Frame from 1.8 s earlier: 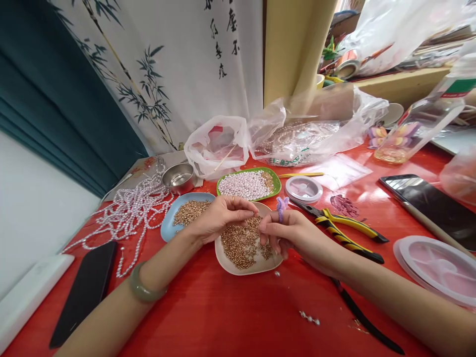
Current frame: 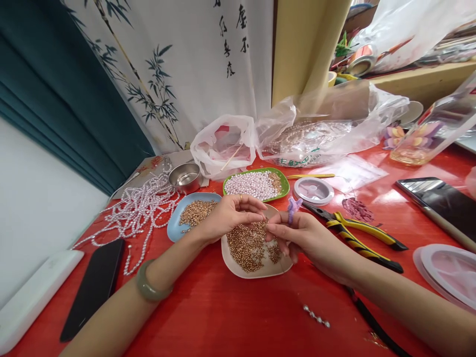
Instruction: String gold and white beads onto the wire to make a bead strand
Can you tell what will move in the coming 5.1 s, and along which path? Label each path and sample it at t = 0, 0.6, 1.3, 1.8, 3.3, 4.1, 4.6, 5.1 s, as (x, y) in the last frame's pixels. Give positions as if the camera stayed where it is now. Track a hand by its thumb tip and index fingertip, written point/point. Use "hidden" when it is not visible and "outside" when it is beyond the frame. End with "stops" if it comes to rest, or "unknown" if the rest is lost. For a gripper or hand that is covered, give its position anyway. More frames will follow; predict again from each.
wire strand with white and gold beads: (315, 316) (310, 317) (307, 316) (307, 318) (319, 326) (317, 321) (281, 273) (298, 306)
left hand: (265, 219)/(267, 212) (221, 195)/(235, 198) (229, 199)/(240, 200) (235, 203)/(241, 205) (267, 222)/(267, 215) (266, 220)/(267, 221) (231, 190)/(244, 190) (231, 193)/(236, 200)

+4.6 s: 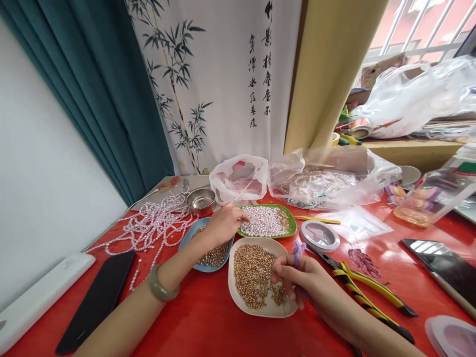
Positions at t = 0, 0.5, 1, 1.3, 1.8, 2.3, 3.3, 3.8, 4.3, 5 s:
wire strand with white and gold beads: (286, 313) (301, 353) (304, 356) (302, 355) (302, 356) outside (303, 353) outside outside outside
left hand: (242, 221)/(253, 222) (241, 223)/(245, 231) (240, 222)/(244, 228) (243, 227)/(245, 230) (245, 224)/(248, 225) (243, 217)/(245, 218) (233, 179)/(236, 179) (247, 222)/(253, 224) (256, 220)/(260, 219) (255, 236)/(260, 238)

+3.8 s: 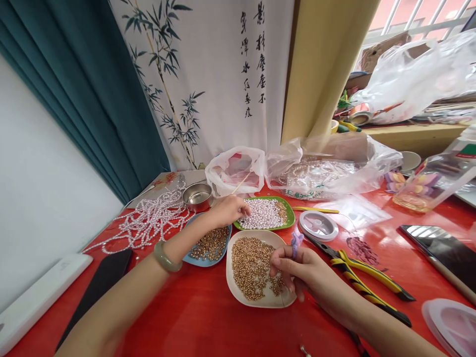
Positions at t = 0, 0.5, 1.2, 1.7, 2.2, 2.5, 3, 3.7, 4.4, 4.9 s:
wire strand with white and gold beads: (305, 350) outside outside outside (309, 356) outside outside outside outside outside
white pearl bead: hidden hidden hidden hidden hidden hidden (259, 242) (263, 244) (269, 247) (270, 248)
left hand: (245, 216)/(251, 217) (253, 213)/(258, 212) (253, 229)/(258, 231) (237, 194)/(240, 193) (239, 182)/(241, 181) (250, 221)/(254, 222) (257, 241)/(263, 245) (261, 245)/(265, 246) (267, 250)/(270, 247) (267, 251)/(270, 247)

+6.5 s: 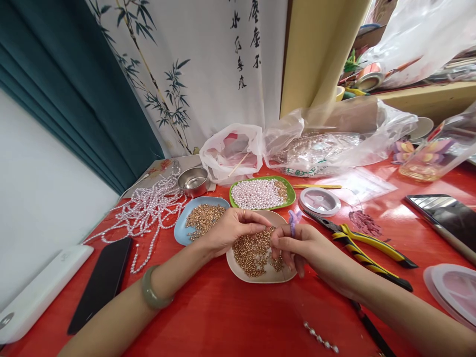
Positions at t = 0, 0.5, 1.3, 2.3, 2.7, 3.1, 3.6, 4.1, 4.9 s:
wire strand with white and gold beads: (319, 338) (319, 339) (317, 332) (318, 334) (320, 327) (321, 325) (320, 325) (319, 324) (311, 314)
white pearl bead: hidden hidden hidden hidden (272, 214) (276, 219) (276, 221) (278, 224) (273, 224)
left hand: (268, 230)/(270, 226) (267, 231)/(271, 226) (264, 224)/(269, 218) (253, 200)/(259, 202) (274, 216)/(276, 211) (275, 219)/(273, 216) (276, 222)/(274, 218) (277, 225)/(275, 220) (254, 235)/(261, 238)
right hand: (271, 242)/(275, 250) (270, 243)/(276, 249) (267, 237)/(273, 248) (268, 241)/(273, 248) (272, 236)/(277, 244) (277, 233)/(281, 243) (278, 233)/(282, 243) (277, 232)/(281, 241) (271, 233)/(273, 230)

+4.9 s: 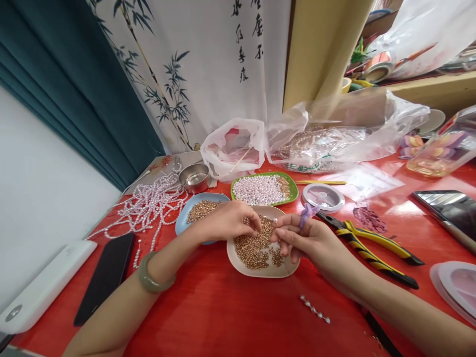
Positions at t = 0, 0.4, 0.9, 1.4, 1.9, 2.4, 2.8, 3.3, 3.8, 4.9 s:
wire strand with white and gold beads: (314, 310) (313, 309) (315, 315) (315, 317) stops
white pearl bead: (275, 220) (275, 227) (273, 231) (273, 229) (273, 231) (272, 231) (272, 232) (272, 228) (272, 228) hidden
left hand: (256, 232)/(262, 234) (260, 234)/(265, 238) (270, 218)/(271, 218) (269, 217)/(270, 215) (270, 219)/(271, 217) (271, 220)/(272, 218) (272, 219)/(273, 219) (251, 201)/(257, 200) (239, 202)/(245, 206) (269, 212)/(269, 209)
right hand: (274, 230)/(275, 227) (274, 230)/(274, 226) (271, 234)/(275, 234) stops

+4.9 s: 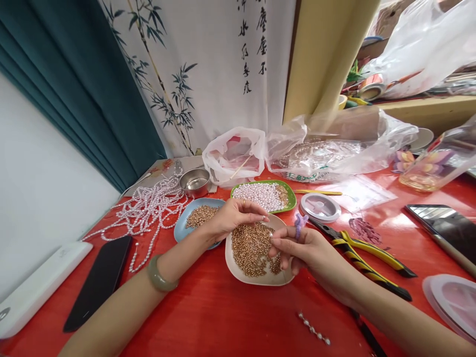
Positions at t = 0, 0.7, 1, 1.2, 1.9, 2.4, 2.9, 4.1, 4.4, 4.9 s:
wire strand with white and gold beads: (312, 329) (315, 327) (314, 327) (315, 327) (310, 324) (309, 324) (312, 332) (315, 337) stops
white pearl bead: (267, 219) (269, 221) (270, 222) (271, 223) (271, 226) (272, 231) hidden hidden hidden hidden
left hand: (268, 219)/(269, 217) (270, 223)/(270, 218) (270, 222)/(271, 219) (271, 224)/(272, 220) (272, 227)/(270, 222) (273, 230)/(274, 228) (274, 229)/(278, 230) (273, 226)/(274, 226) stops

